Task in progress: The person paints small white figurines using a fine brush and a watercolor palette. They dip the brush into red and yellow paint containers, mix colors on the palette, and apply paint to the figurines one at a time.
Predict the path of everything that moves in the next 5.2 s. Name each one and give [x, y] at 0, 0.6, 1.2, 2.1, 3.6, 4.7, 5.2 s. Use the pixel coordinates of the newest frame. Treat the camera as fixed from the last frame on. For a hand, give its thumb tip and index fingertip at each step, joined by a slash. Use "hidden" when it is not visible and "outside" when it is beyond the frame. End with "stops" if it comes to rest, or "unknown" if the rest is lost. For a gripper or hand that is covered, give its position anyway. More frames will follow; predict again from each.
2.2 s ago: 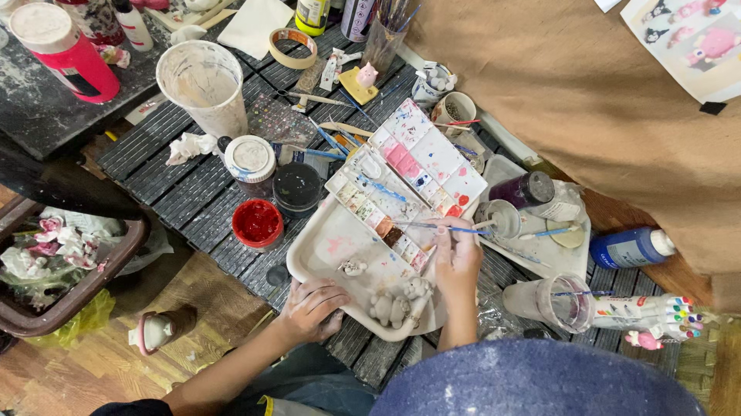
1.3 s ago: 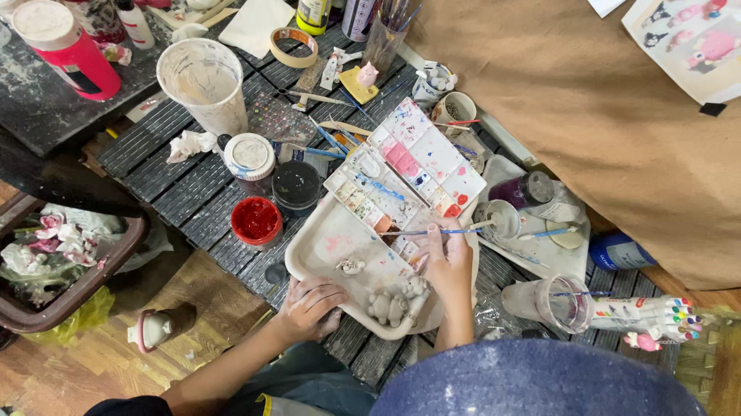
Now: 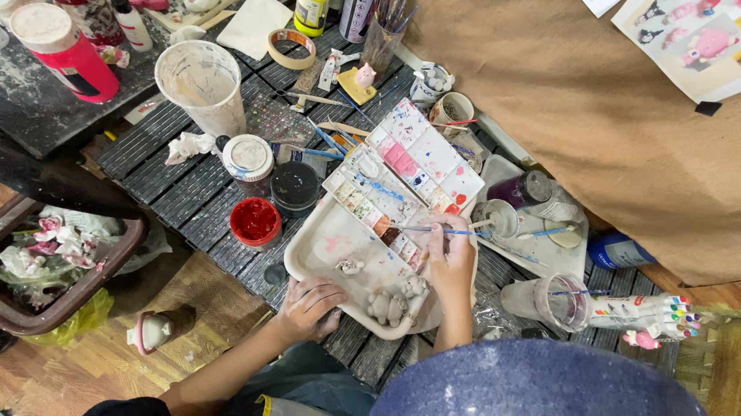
fine blue-handled paintbrush: [438, 230] [440, 234] [437, 234] [440, 233] [442, 232] [449, 226] [453, 225]
right hand: [435, 228]/[436, 221] [430, 233]/[430, 227] [429, 236]/[431, 229] [432, 233]/[435, 226] [430, 234]/[437, 226] [444, 222]/[454, 219] [458, 218]/[451, 222]

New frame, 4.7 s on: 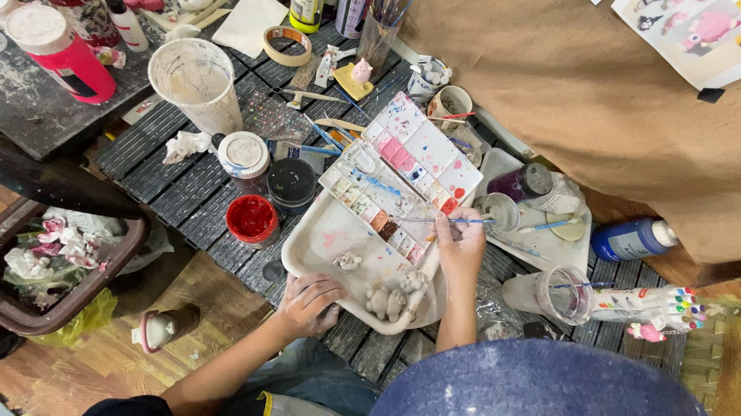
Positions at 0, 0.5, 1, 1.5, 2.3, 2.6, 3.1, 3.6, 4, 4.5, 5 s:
right hand: [441, 217]/[451, 214] [455, 212]/[449, 217] [445, 212]/[442, 214] [452, 214]/[447, 216] [440, 214]/[432, 212] [445, 213]/[436, 212] [440, 218]/[436, 214] [441, 219]/[436, 214] [445, 216]/[440, 212] [445, 219]/[439, 217] [441, 221]/[436, 218]

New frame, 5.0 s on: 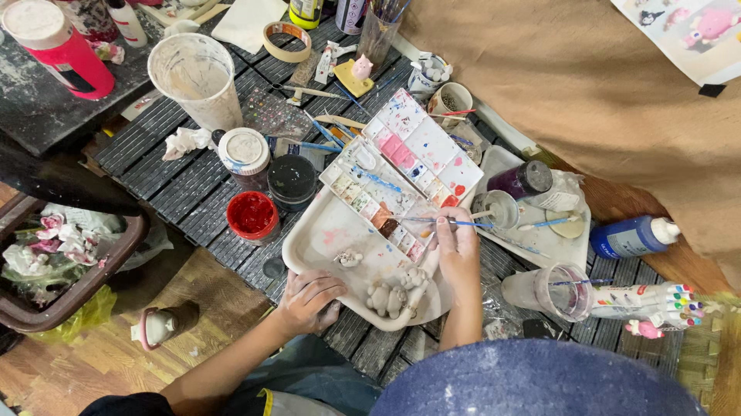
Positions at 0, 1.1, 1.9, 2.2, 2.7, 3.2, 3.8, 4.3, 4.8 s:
fine blue-handled paintbrush: [443, 222] [442, 221] [478, 229] [534, 288] [490, 302] [458, 264] [441, 228] [433, 227] [434, 232]
left hand: [337, 301]/[342, 288] [337, 302]/[343, 288] [334, 302]/[339, 289] [336, 304]/[346, 291] [334, 317]/[341, 313] [317, 287]/[325, 283] [327, 291]/[326, 274] [328, 293]/[328, 278] [328, 295]/[330, 280]
right hand: [442, 218]/[436, 215] [435, 220]/[434, 215] [490, 231]/[485, 224] [542, 292]/[538, 293] [498, 307]/[491, 294] [461, 265]/[456, 260] [428, 223]/[428, 217] [417, 223]/[417, 218] [416, 232]/[415, 227]

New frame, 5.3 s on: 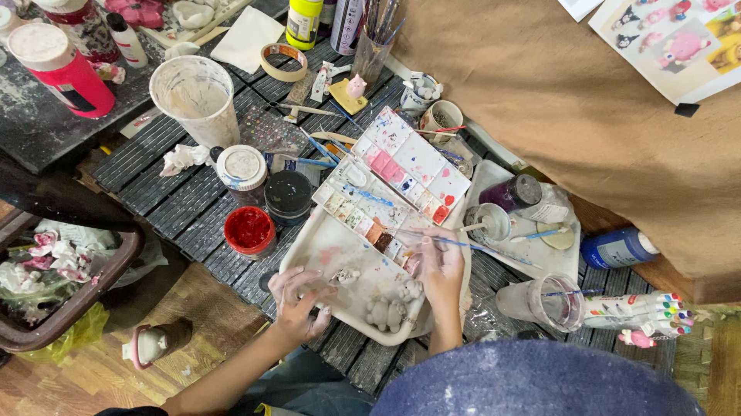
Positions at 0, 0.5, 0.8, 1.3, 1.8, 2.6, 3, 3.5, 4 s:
fine blue-handled paintbrush: [440, 239] [438, 242] [435, 241] [434, 241] [438, 241] [446, 238] [429, 237] [423, 234] [420, 234]
right hand: [426, 239]/[426, 232] [425, 242]/[426, 237] [422, 241]/[423, 236] [419, 243]/[419, 237] [425, 241]/[426, 236] [433, 236]/[433, 232] [411, 238]/[414, 230] [403, 236]/[405, 230] [397, 239]/[399, 234]

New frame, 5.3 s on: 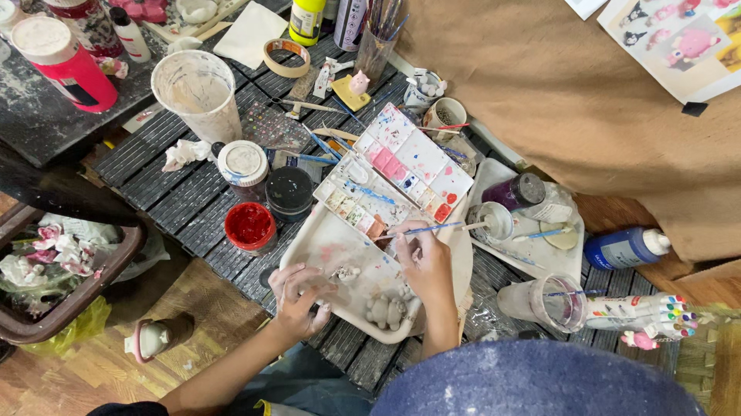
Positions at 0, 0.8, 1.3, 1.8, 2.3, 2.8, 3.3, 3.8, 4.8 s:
right hand: [397, 236]/[399, 230] [403, 233]/[408, 227] [406, 227]/[413, 226] [396, 234]/[399, 230] [399, 232]/[402, 227] [405, 229]/[406, 226] [399, 223]/[399, 216] [395, 237]/[398, 229] [410, 230]/[410, 223]

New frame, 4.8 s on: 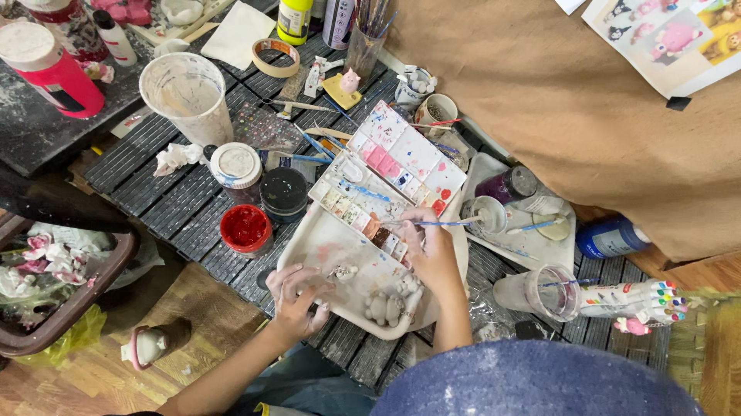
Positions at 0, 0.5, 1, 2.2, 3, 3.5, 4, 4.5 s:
fine blue-handled paintbrush: [424, 223] [423, 230] [421, 227] [423, 212] [423, 213] [427, 202] [428, 209] [430, 218]
right hand: [407, 225]/[407, 219] [400, 231]/[402, 226] [401, 227]/[405, 223] [405, 216]/[405, 211] [401, 221]/[402, 218] [406, 207]/[407, 205] [410, 217]/[409, 213] [411, 224]/[409, 217]

